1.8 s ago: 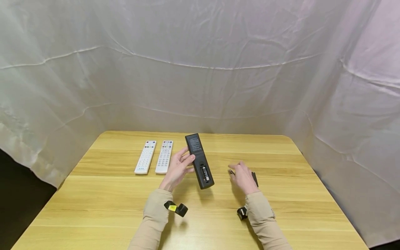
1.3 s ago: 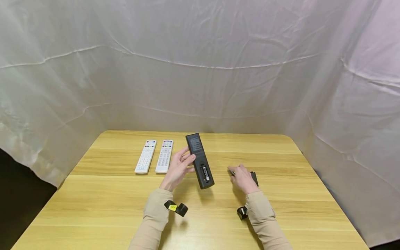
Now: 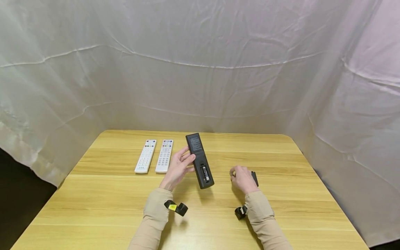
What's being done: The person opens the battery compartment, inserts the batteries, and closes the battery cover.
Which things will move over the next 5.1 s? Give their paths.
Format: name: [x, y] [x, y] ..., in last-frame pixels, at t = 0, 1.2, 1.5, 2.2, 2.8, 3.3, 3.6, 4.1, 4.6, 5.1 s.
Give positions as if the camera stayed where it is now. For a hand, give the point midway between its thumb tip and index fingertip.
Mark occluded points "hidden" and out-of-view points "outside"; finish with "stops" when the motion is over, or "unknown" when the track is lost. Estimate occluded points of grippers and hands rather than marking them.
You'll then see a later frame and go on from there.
small black and silver battery: [233, 174] [225, 163] [220, 164] [212, 164] [205, 168] hidden hidden hidden hidden hidden
right hand: [232, 175] [225, 161] [221, 161] [213, 161] [205, 167] stops

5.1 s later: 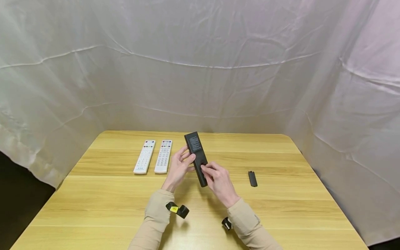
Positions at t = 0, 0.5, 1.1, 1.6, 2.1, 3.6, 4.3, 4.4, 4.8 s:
black battery cover: [252, 178] [252, 178] [252, 178] [252, 178] [252, 178] [252, 178] [247, 175] [247, 174] [237, 169]
right hand: [203, 169] [203, 170] [204, 168] [216, 161] [233, 165] [249, 173] [248, 173] [247, 172] [237, 164]

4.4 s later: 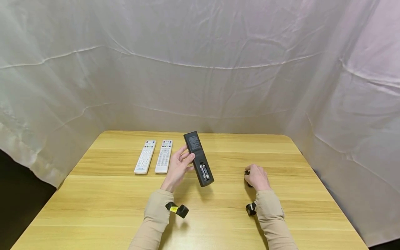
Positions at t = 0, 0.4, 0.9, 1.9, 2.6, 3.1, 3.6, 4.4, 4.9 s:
black battery cover: [248, 174] [238, 169] [223, 165] [207, 170] [206, 170] [206, 171] [208, 175] stops
right hand: [247, 172] [238, 164] [223, 160] [205, 167] [204, 169] [205, 170] stops

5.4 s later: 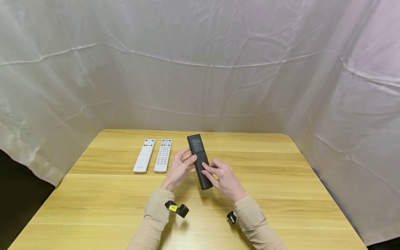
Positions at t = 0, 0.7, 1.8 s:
black remote control: [201, 162] [200, 162] [189, 158]
right hand: [203, 169] [205, 167] [214, 162]

